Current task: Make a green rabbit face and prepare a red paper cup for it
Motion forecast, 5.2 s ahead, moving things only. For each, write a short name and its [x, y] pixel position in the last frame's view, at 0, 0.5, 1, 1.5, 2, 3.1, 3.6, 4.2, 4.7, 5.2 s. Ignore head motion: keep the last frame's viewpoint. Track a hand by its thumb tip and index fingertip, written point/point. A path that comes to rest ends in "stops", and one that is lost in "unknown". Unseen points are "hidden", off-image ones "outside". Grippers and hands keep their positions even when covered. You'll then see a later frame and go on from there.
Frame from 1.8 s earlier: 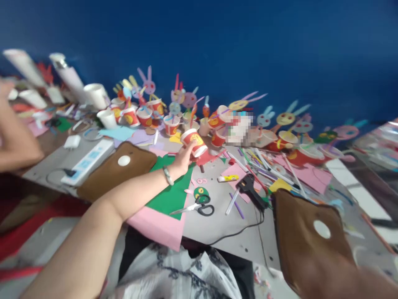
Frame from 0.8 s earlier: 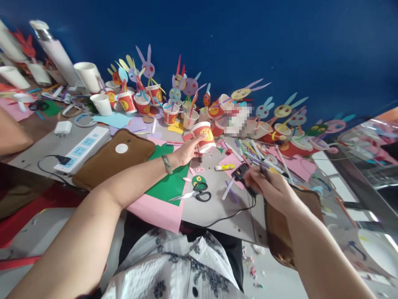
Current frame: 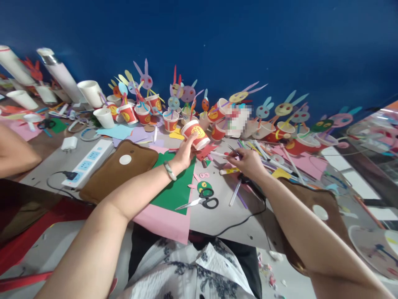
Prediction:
red paper cup with yellow emblem: [196, 135] [202, 141] [207, 144] [210, 146] [211, 148] [211, 147] [214, 147] stops
small black thread snips: [234, 157] [220, 167] [221, 164] stops
left hand: [198, 130]/[200, 134] [200, 133]/[208, 139] [207, 137]/[214, 146] [210, 138]/[216, 145] [209, 140]/[218, 149] [216, 144]/[216, 154] [221, 147]/[217, 156] [222, 150]/[213, 153] [226, 149]/[221, 154] [226, 152]/[220, 155]
right hand: [229, 157]/[230, 158] [221, 157]/[217, 172] [225, 163]/[221, 175] [229, 158]/[223, 173] [225, 159]/[225, 174] [221, 162]/[225, 173] [221, 163]/[226, 172] [223, 161]/[225, 172] [225, 158]/[224, 172] [225, 161]/[225, 174]

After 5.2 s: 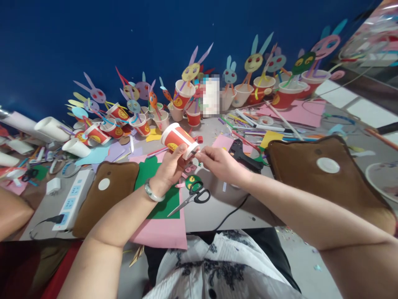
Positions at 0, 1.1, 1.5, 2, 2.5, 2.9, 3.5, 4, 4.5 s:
red paper cup with yellow emblem: [180, 141] [191, 145] [187, 146] [184, 145] [185, 144] [186, 145] [185, 144] [185, 145] [185, 147]
small black thread snips: [195, 153] [209, 145] [208, 143] [197, 153] [203, 157] [203, 157] [203, 157] [201, 152] [200, 150]
left hand: [189, 143]/[190, 146] [191, 145]/[187, 139] [191, 147]/[193, 141] [191, 147]/[185, 137] [196, 150]/[186, 137] [197, 151]/[187, 138] [195, 151]/[184, 136] [195, 154]/[182, 139] [194, 149]/[179, 150]
right hand: [195, 152]/[203, 163] [195, 155]/[199, 144] [198, 149]/[204, 149] [196, 151]/[201, 162] [199, 147]/[205, 162] [198, 147]/[204, 161] [197, 146]/[203, 160] [198, 147]/[206, 161] [199, 151]/[207, 159]

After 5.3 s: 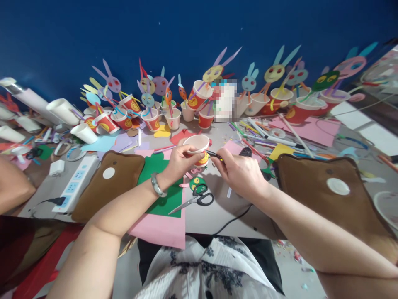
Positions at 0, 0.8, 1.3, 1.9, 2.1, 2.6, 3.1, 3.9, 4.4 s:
small black thread snips: [213, 154] [210, 153] [209, 154] [209, 153] [210, 154] [210, 154] [209, 154] [211, 153] [230, 150]
left hand: [209, 153]/[200, 158] [204, 152]/[199, 155] [204, 152]/[199, 155] [203, 152]/[199, 154] [203, 152]/[200, 154] [203, 152]/[200, 154] [202, 152]/[200, 154] [204, 152]/[199, 151] [195, 140]/[190, 131]

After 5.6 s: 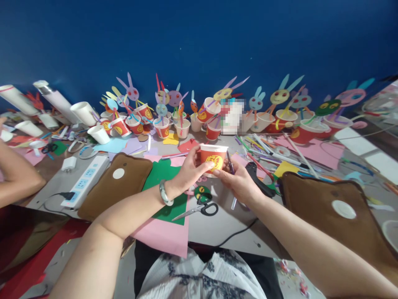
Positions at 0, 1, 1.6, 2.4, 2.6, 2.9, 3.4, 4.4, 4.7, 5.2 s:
left hand: [215, 162]/[207, 146] [209, 156]/[202, 142] [214, 159]/[205, 145] [209, 157]/[205, 149] [212, 159]/[204, 149] [213, 161]/[203, 147] [215, 160]/[205, 148] [210, 154]/[203, 147] [200, 146]/[208, 152] [206, 152]/[210, 150]
right hand: [212, 169]/[217, 164] [210, 171]/[215, 166] [210, 171]/[215, 166] [211, 170]/[216, 166] [211, 170]/[216, 166] [210, 171]/[216, 166] [209, 172]/[215, 166] [209, 171]/[219, 169] [219, 163]/[226, 157] [223, 159]/[226, 166]

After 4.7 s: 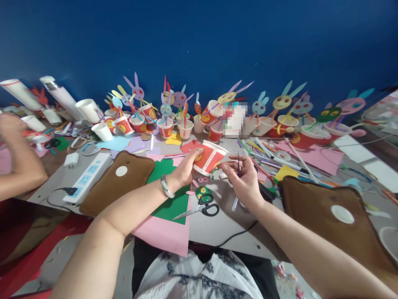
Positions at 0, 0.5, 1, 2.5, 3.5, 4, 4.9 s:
red paper cup with yellow emblem: [210, 158] [212, 165] [215, 167] [211, 158] stops
small black thread snips: [239, 166] [239, 165] [250, 161] [217, 167] [219, 168] [221, 167] [217, 168]
left hand: [205, 146]/[211, 153] [210, 153]/[214, 151] [220, 173]/[216, 153] [217, 166]/[208, 149] [219, 169]/[209, 154] [220, 170]/[209, 156] [217, 166]/[208, 152]
right hand: [222, 164]/[229, 159] [226, 161]/[229, 168] [237, 157]/[232, 159] [219, 170]/[218, 184] [219, 170]/[219, 185] [221, 169]/[218, 183] [218, 171]/[217, 186]

